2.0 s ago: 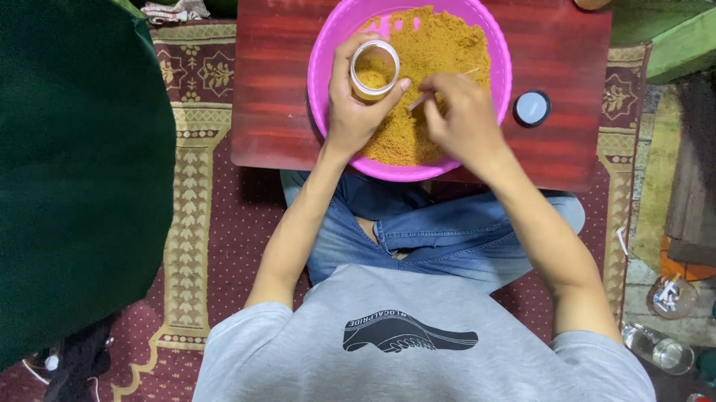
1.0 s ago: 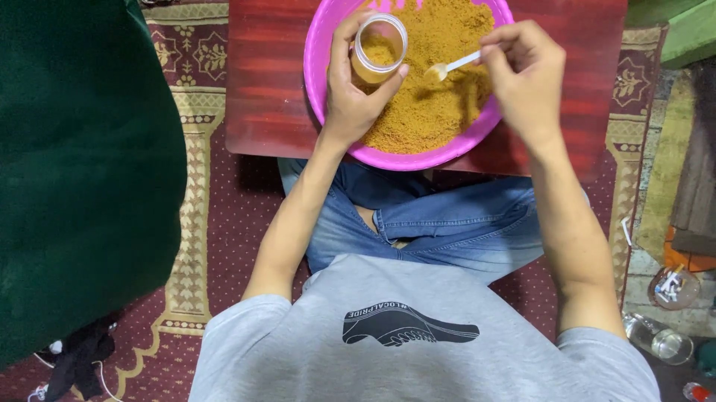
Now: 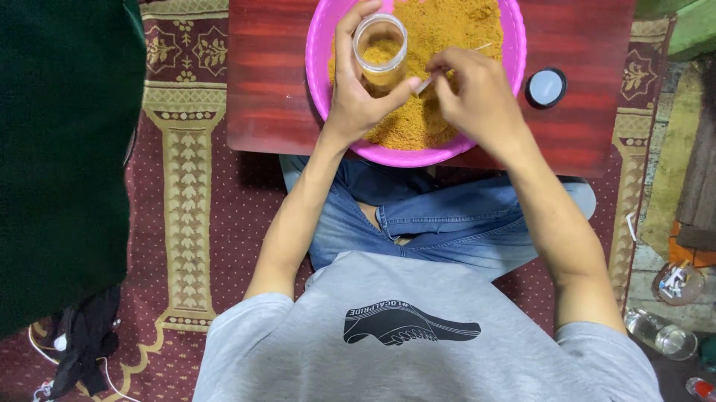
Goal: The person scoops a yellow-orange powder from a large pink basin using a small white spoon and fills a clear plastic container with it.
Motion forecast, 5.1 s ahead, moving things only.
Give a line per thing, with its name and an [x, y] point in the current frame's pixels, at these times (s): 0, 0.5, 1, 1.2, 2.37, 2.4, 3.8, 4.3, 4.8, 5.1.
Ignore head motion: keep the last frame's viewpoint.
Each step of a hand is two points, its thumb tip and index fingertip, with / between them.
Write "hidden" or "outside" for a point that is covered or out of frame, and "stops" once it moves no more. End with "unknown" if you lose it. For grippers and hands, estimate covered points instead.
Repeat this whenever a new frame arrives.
clear plastic jar: [380, 49] [390, 44] [398, 51] [393, 56] [405, 65] [404, 66] [390, 51] [404, 63] [397, 47] [393, 52]
small white plastic spoon: [426, 83] [485, 28] [468, 20] [455, 59] [459, 24] [457, 25] [463, 57] [429, 57] [427, 84] [463, 56]
left hand: [415, 83]/[371, 5] [409, 77]/[382, 15] [407, 86]/[398, 14] [421, 81]/[395, 17] [430, 83]/[405, 29] [429, 83]/[401, 30] [423, 66]/[388, 15] [437, 91]/[416, 23] [420, 80]/[398, 6] [421, 81]/[393, 10]
right hand: [442, 77]/[433, 67] [521, 12]/outside [507, 13]/outside [481, 57]/[471, 38] [494, 14]/outside [492, 15]/outside [494, 46]/[484, 37] [463, 56]/[451, 44] [446, 82]/[437, 72] [491, 47]/[483, 36]

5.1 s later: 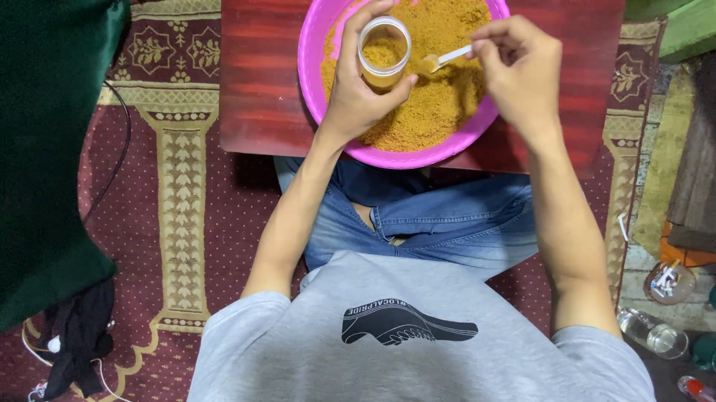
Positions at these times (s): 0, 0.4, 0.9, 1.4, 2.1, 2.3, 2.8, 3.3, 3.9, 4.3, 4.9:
clear plastic jar: [384, 50] [398, 61] [385, 41] [389, 50] [385, 48] [383, 49] [389, 59] [397, 69] [404, 56] [398, 67] [401, 65]
small white plastic spoon: [453, 55] [420, 64] [440, 72] [474, 37] [466, 48] [421, 93] [451, 61] [405, 62] [407, 52] [414, 57] [416, 57]
left hand: [412, 80]/[384, 7] [422, 92]/[397, 16] [410, 67]/[383, 11] [409, 79]/[394, 10] [415, 69]/[387, 9] [413, 70]/[380, 15] [422, 78]/[390, 25] [427, 86]/[411, 36] [425, 85]/[406, 20] [431, 84]/[405, 34] [432, 93]/[407, 29]
right hand: [481, 46]/[473, 35] [448, 65]/[437, 53] [462, 69]/[453, 56] [509, 27]/[504, 15] [503, 43]/[492, 31] [438, 90]/[432, 79] [478, 69]/[483, 55] [433, 78]/[415, 67] [430, 73]/[415, 57] [446, 75]/[428, 64] [447, 78]/[429, 66]

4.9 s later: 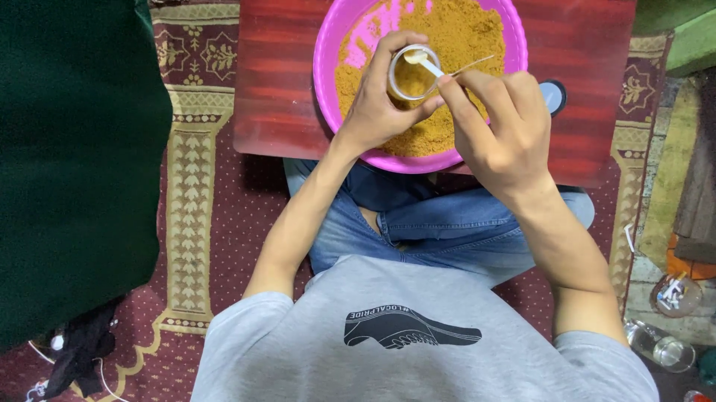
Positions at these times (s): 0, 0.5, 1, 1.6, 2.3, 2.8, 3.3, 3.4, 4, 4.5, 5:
clear plastic jar: [414, 74] [409, 78] [410, 73] [409, 76] [411, 82] [417, 78] [412, 83] [413, 81] [407, 68] [396, 61] [409, 53]
small white plastic spoon: [431, 67] [430, 71] [422, 68] [423, 71] [413, 78] [428, 69] [426, 72] [425, 71] [412, 64] [397, 51] [409, 45]
left hand: [443, 102]/[422, 40] [440, 92]/[421, 45] [443, 96]/[419, 43] [443, 94]/[423, 49] [440, 108]/[423, 51] [441, 103]/[427, 47] [441, 105]/[430, 61] [441, 101]/[428, 57] [438, 87]/[416, 40] [434, 76]/[403, 27] [443, 78]/[421, 18]
right hand: [460, 88]/[443, 75] [454, 88]/[441, 76] [436, 84]/[433, 71] [442, 91]/[433, 76] [438, 91]/[423, 80] [443, 93]/[434, 69] [444, 91]/[435, 71] [441, 89]/[431, 70] [435, 72]/[425, 59] [419, 49]/[409, 35] [433, 45]/[420, 29]

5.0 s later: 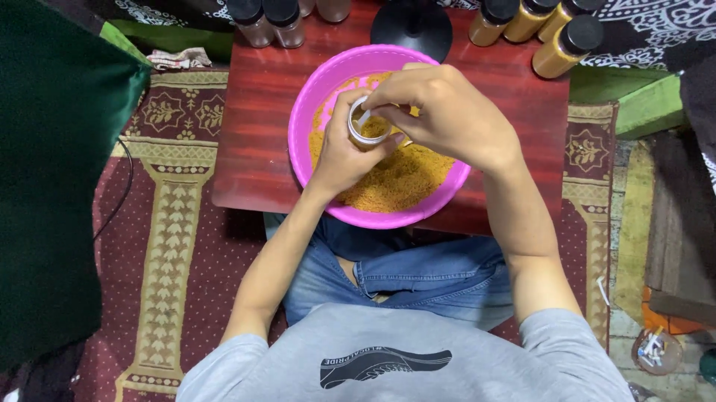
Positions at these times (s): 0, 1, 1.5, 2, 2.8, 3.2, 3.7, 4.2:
clear plastic jar: [369, 122] [354, 120] [349, 121] [354, 124] [359, 127] [356, 131] [360, 124] [362, 127]
small white plastic spoon: [365, 117] [355, 115] [348, 117] [356, 118] [363, 119] stops
left hand: [400, 142]/[378, 95] [383, 132]/[346, 89] [380, 136]/[344, 93] [379, 138]/[356, 99] [386, 148]/[362, 101] [392, 147]/[354, 109] [390, 140]/[358, 97] [393, 146]/[359, 105]
right hand: [385, 118]/[373, 106] [379, 117]/[372, 118] [373, 120]/[363, 119] [379, 121]/[371, 120] [386, 127]/[372, 118] [377, 112]/[383, 129] stops

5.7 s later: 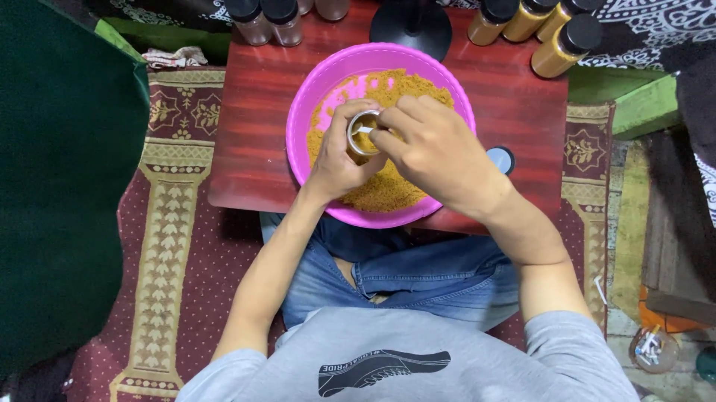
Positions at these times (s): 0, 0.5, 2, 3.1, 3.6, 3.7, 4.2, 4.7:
clear plastic jar: [367, 135] [363, 139] [376, 136] [377, 136] [374, 142] [374, 142] [382, 146] [381, 148]
small white plastic spoon: [366, 130] [364, 133] [382, 132] [388, 133] [377, 145] [378, 150] [388, 137] [386, 140]
left hand: [391, 151]/[375, 109] [398, 158]/[355, 94] [406, 154]/[389, 112] [406, 151]/[377, 114] [397, 159]/[371, 117] [397, 161]/[370, 117] [403, 159]/[380, 115] [399, 166]/[378, 122]
right hand: [380, 126]/[385, 140] [382, 128]/[386, 142] [399, 145]/[389, 134] [412, 138]/[401, 134] [404, 154]/[388, 147] [407, 153]/[392, 151] [420, 152]/[399, 137] [417, 155]/[395, 139]

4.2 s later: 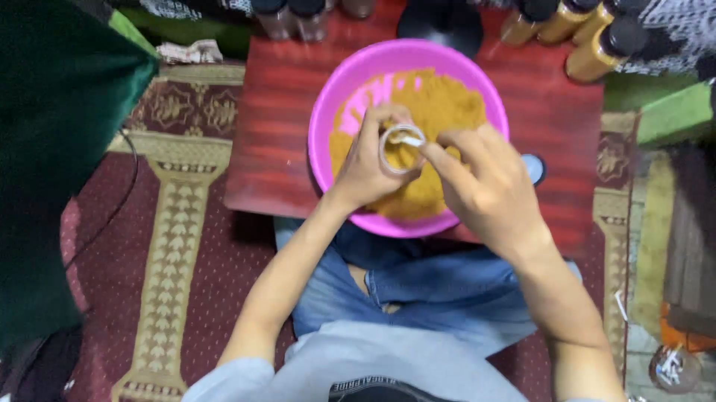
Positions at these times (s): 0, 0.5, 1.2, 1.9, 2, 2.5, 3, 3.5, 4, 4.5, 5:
left hand: [422, 164]/[401, 117] [418, 171]/[399, 125] [420, 177]/[407, 131] [428, 181]/[412, 131] [424, 181]/[409, 131] [425, 182]/[412, 132] [431, 182]/[412, 128] [426, 184]/[409, 132] [427, 184]/[409, 134] [428, 181]/[412, 123] [429, 178]/[416, 121]
right hand: [445, 160]/[425, 143] [441, 162]/[420, 145] [437, 163]/[416, 146] [433, 173]/[417, 152] [442, 170]/[423, 151] [443, 168]/[422, 146] [443, 169]/[426, 151] [445, 169]/[430, 156] [446, 167]/[429, 152] [437, 174]/[423, 156] [435, 167]/[422, 152]

